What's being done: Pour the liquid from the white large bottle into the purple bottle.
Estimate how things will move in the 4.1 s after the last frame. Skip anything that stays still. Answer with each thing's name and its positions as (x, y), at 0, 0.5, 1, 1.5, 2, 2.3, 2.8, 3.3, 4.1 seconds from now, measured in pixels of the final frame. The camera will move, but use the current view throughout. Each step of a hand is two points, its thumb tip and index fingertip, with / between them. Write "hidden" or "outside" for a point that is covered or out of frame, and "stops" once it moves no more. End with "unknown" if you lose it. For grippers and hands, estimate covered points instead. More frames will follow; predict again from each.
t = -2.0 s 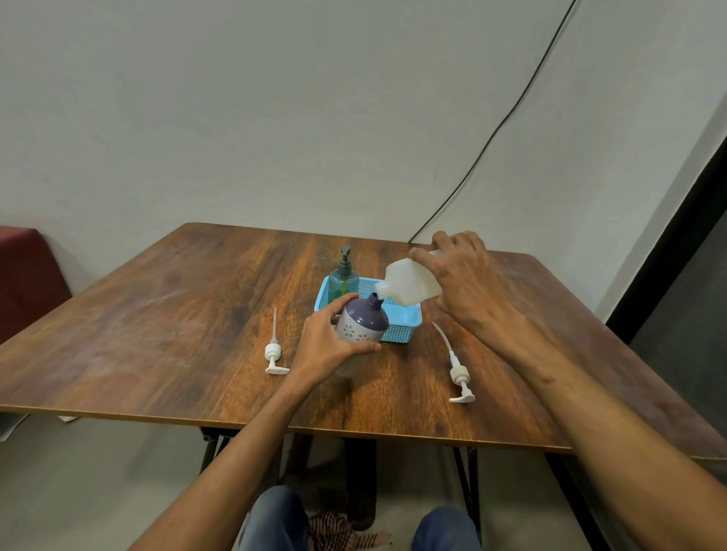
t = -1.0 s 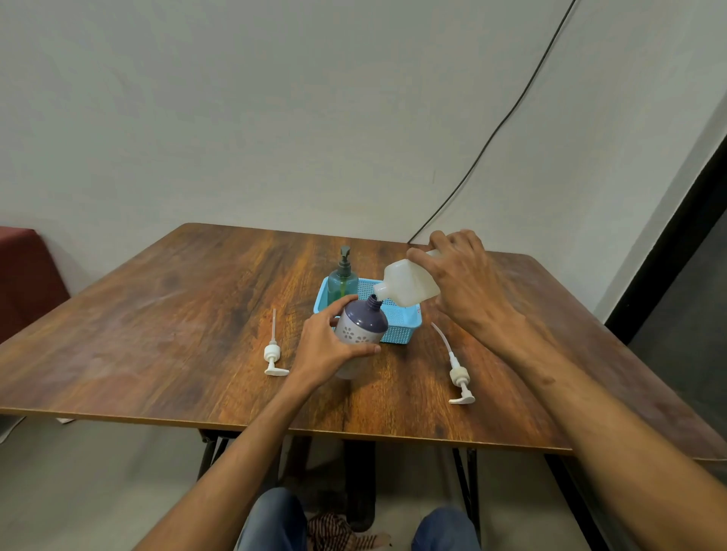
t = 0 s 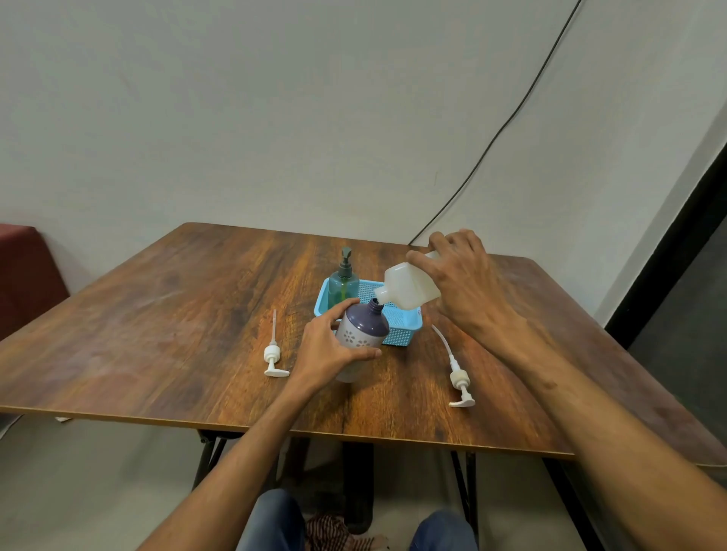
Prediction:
right hand: (445, 295)/(420, 262) (445, 292)/(419, 258) (444, 295)/(417, 257) (446, 288)/(417, 254) (447, 284)/(415, 253) (448, 277)/(413, 250) (442, 276)/(411, 249) (439, 272)/(410, 249) (437, 269)/(409, 247)

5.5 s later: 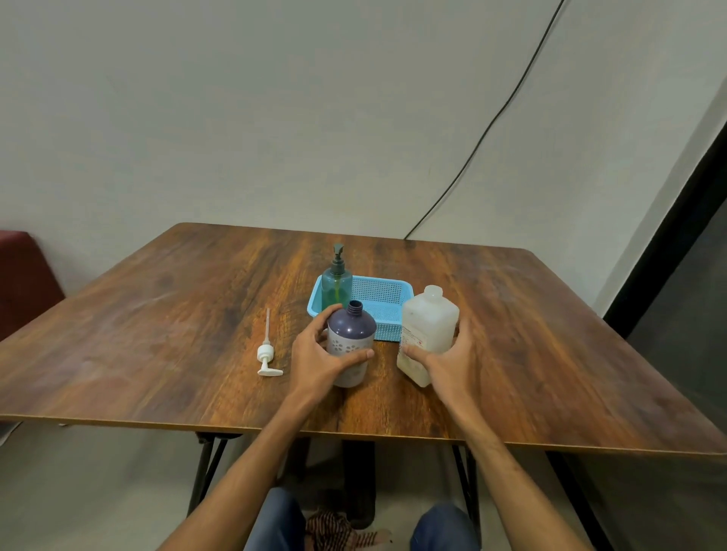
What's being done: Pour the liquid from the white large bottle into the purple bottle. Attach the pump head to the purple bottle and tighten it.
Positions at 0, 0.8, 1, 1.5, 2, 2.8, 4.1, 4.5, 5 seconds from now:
white pump head with short tube: (266, 352) (266, 352) (266, 352) (266, 352) (265, 351) (263, 317) (313, 245) (334, 275) (348, 308)
left hand: (373, 354)/(339, 306) (371, 364)/(338, 312) (364, 350)/(326, 296) (261, 338)/(271, 319) (281, 348)/(264, 348) (276, 321)/(257, 307) (323, 248)/(313, 236) (343, 280)/(338, 274) (356, 314)/(349, 308)
right hand: (401, 346)/(444, 311) (401, 357)/(457, 324) (410, 336)/(480, 307) (330, 358)/(378, 314) (323, 359)/(360, 322) stops

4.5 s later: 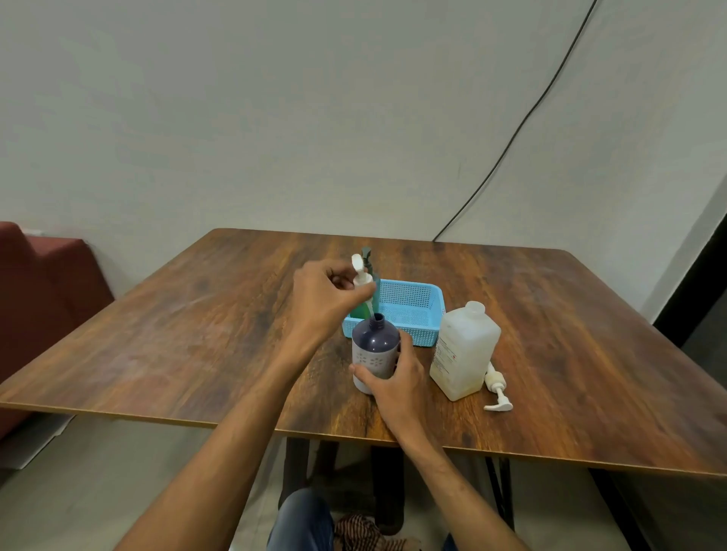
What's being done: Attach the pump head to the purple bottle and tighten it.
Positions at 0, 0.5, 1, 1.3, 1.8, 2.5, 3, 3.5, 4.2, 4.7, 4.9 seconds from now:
white pump head with short tube: (362, 279) (376, 312) stops
left hand: (372, 284)/(366, 278) (385, 318)/(377, 313) (396, 324)/(362, 292) (383, 325)/(363, 296) (381, 319)/(378, 305) (379, 323)/(380, 300) (387, 327)/(365, 296) (380, 321)/(374, 299) (391, 316)/(373, 303) stops

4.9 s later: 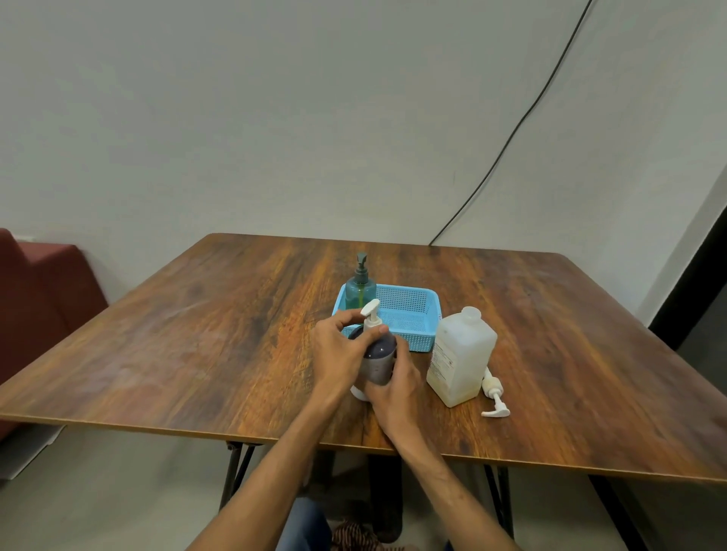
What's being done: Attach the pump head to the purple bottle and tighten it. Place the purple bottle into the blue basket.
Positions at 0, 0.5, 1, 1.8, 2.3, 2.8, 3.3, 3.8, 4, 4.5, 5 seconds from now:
purple bottle: (376, 361) (375, 361) (375, 361) (371, 360) (385, 314) (422, 270) (417, 299) (414, 310) stops
white pump head with short tube: (373, 319) (374, 319) (375, 320) (374, 323) (389, 268) (424, 228) (421, 264) (416, 279) stops
left hand: (382, 324)/(372, 312) (380, 325)/(375, 310) (382, 328)/(380, 313) (380, 359)/(363, 315) (384, 313)/(371, 269) (427, 268)/(408, 235) (422, 297)/(406, 268) (419, 309)/(402, 282) (418, 311)/(401, 282) (381, 268)/(379, 267) (329, 292)/(327, 299)
right hand: (351, 371)/(384, 335) (351, 371)/(383, 334) (350, 371)/(383, 329) (352, 373)/(382, 327) (372, 320)/(393, 284) (423, 277)/(429, 249) (422, 303)/(422, 283) (418, 314)/(418, 296) (418, 314)/(418, 294) (439, 285)/(442, 282) (435, 307)/(439, 312)

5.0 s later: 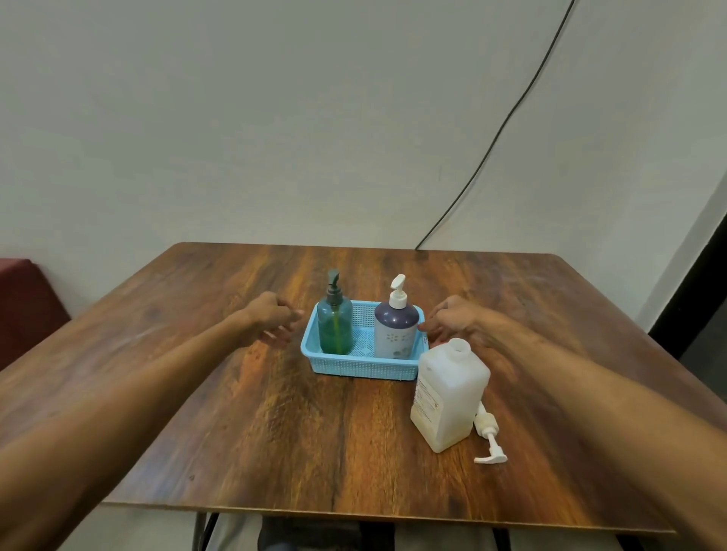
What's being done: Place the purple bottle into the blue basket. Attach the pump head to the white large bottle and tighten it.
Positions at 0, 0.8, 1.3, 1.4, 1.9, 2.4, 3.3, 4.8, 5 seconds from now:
large white bottle: (450, 395) (450, 395) (450, 395) (450, 395) (450, 395) (450, 395) (448, 392) (423, 383) (423, 382)
purple bottle: (395, 331) (392, 282) (388, 255) stops
white pump head with short tube: (398, 296) (395, 253) (390, 231) stops
white pump head with long curved tube: (486, 424) (486, 424) (486, 424) (486, 424) (486, 424) (486, 424) (485, 426) (455, 287) (436, 316)
blue plastic basket: (363, 344) (364, 292) (366, 265) (365, 265) (365, 266) (364, 273) stops
left hand: (297, 316)/(297, 322) (315, 285)/(315, 285) (327, 262)/(325, 262) (326, 262)/(324, 262) (324, 256)/(325, 258) (337, 247)/(337, 234) (473, 423)/(431, 343) (433, 397)/(404, 341) (432, 397)/(404, 341)
right hand: (418, 329)/(423, 334) (416, 289)/(413, 288) (408, 264)/(407, 263) (406, 264)/(406, 263) (408, 260)/(409, 262) (431, 239)/(431, 233) (475, 433)/(487, 415) (455, 304)/(444, 280) (436, 332)/(431, 310)

